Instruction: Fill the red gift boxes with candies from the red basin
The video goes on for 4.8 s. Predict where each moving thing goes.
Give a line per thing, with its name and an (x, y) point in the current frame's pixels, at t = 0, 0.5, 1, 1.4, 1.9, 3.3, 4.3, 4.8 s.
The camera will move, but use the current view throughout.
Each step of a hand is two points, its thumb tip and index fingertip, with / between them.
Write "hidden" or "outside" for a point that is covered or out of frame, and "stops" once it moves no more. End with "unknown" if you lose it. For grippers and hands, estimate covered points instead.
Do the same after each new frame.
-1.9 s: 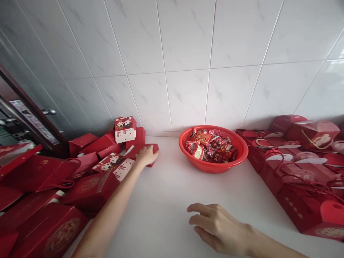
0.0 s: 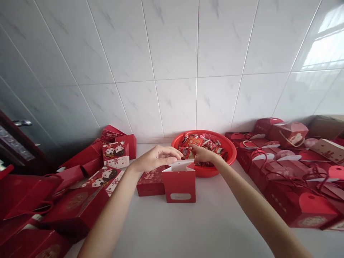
red gift box with oval window: (180, 183) (180, 183) (180, 183) (180, 183) (180, 183) (180, 183) (180, 183) (204, 185)
red and pale yellow snack packet: (192, 151) (206, 136) (213, 133) (216, 134) (217, 135) (227, 133) (228, 130) (215, 147)
small dark red candy packet: hidden hidden hidden (196, 144) (205, 132) (220, 137) (210, 131) hidden
small red and white wrapped candy: hidden hidden hidden hidden hidden (208, 130) (201, 133) hidden
left hand: (179, 160)/(182, 163) (192, 156)/(194, 156) (197, 160)/(201, 157) (197, 147)/(199, 147) (206, 133)/(206, 132) (212, 131)/(212, 132) (197, 156)/(193, 159) (201, 173)/(201, 160)
right hand: (191, 160)/(190, 151) (205, 135)/(210, 137) (212, 132)/(216, 133) (214, 131)/(218, 132) (215, 129)/(215, 129) (227, 128)/(227, 128) (223, 125)/(225, 120) (213, 153)/(208, 146)

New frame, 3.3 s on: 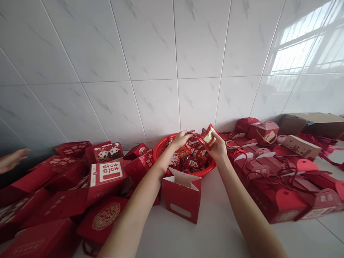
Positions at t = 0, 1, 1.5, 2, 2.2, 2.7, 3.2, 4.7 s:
red gift box with oval window: (182, 196) (182, 196) (182, 201) (181, 203) stops
red and pale yellow snack packet: (209, 136) (205, 136) (192, 158) (185, 171) (185, 170) (179, 172) (183, 163) (182, 214)
small dark red candy packet: (203, 140) (189, 138) hidden hidden hidden hidden hidden hidden
small red and white wrapped candy: (191, 134) (179, 141) hidden hidden hidden hidden hidden hidden
left hand: (195, 135)/(196, 135) (175, 168)/(171, 171) (182, 185)/(183, 169) unknown
right hand: (210, 131)/(210, 131) (202, 131)/(204, 126) (190, 164)/(186, 156) (181, 176)/(184, 174) (181, 173)/(185, 170) (176, 174)/(184, 172) (177, 167)/(186, 166) (185, 184)/(180, 190)

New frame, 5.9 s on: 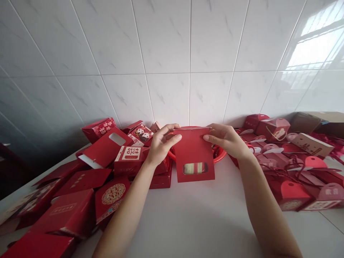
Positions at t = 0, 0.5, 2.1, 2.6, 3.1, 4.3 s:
red floral gift box with gold characters: hidden hidden (155, 158) (158, 162) (151, 139) (191, 155)
left hand: (182, 136)/(181, 129) (184, 139)/(186, 136) (195, 158)/(198, 156) (166, 148)/(155, 138) (144, 131)/(139, 117) (184, 137)/(179, 127)

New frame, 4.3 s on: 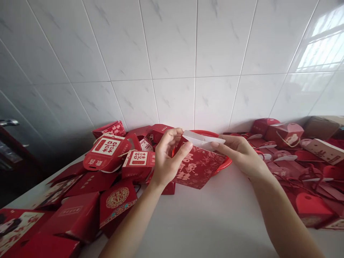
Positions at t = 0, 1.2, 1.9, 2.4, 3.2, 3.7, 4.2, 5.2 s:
red floral gift box with gold characters: (197, 162) (200, 197) stops
red and orange snack packet with candies: hidden hidden hidden hidden hidden (211, 138) (208, 136) (218, 136)
left hand: (190, 143)/(184, 133) (192, 152)/(193, 152) (194, 144)/(190, 138) (189, 145)/(191, 142) (203, 161)/(198, 165) (190, 137)/(192, 141) (189, 140)/(190, 139) (198, 134)/(196, 134)
right hand: (212, 143)/(208, 149) (190, 148)/(188, 138) (195, 135)/(198, 134) (204, 139)/(208, 141) (206, 132)/(208, 133) (210, 132)/(212, 134) (210, 131)/(212, 133) (222, 131)/(222, 132)

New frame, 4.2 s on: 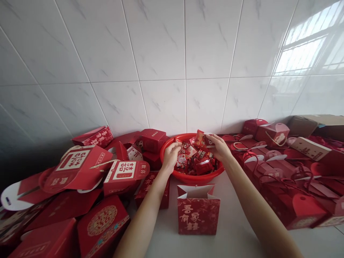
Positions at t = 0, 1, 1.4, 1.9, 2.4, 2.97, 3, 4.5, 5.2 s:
red floral gift box with gold characters: (198, 212) (198, 212) (198, 212) (198, 212) (198, 212) (201, 206) stops
red and orange snack packet with candies: (202, 140) (212, 140) (211, 140) (206, 151) (225, 155) (203, 171) (203, 172) (196, 187) hidden
small red and white wrapped candy: hidden (186, 143) (192, 136) (194, 146) (224, 140) hidden hidden hidden hidden
left hand: (182, 146)/(183, 144) (191, 138)/(189, 138) (196, 135)/(194, 135) (198, 151)/(194, 144) (193, 194)/(197, 198) (192, 197)/(199, 178) (192, 198)/(200, 177) (192, 198)/(197, 184) (189, 199)/(204, 178)
right hand: (204, 135)/(206, 137) (216, 134)/(215, 136) (215, 134)/(215, 136) (209, 140)/(208, 140) (227, 144)/(221, 141) (197, 166)/(205, 168) (197, 165)/(205, 167) (186, 181)/(195, 181) (201, 193)/(200, 197)

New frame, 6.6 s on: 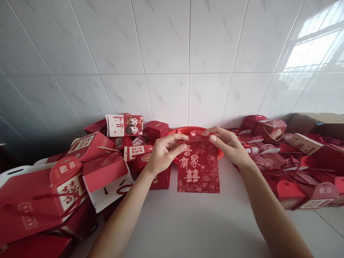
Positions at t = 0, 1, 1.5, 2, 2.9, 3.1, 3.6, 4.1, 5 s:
small red gift box with rope handle: (157, 130) (157, 130) (157, 130) (157, 130) (185, 134) (181, 170) (191, 196) (197, 189) (193, 194)
left hand: (188, 145)/(188, 141) (186, 143)/(187, 138) (171, 139)/(173, 135) (151, 131)/(152, 128) (169, 139)/(171, 134) (188, 146)/(185, 138) (189, 169)/(193, 166) unknown

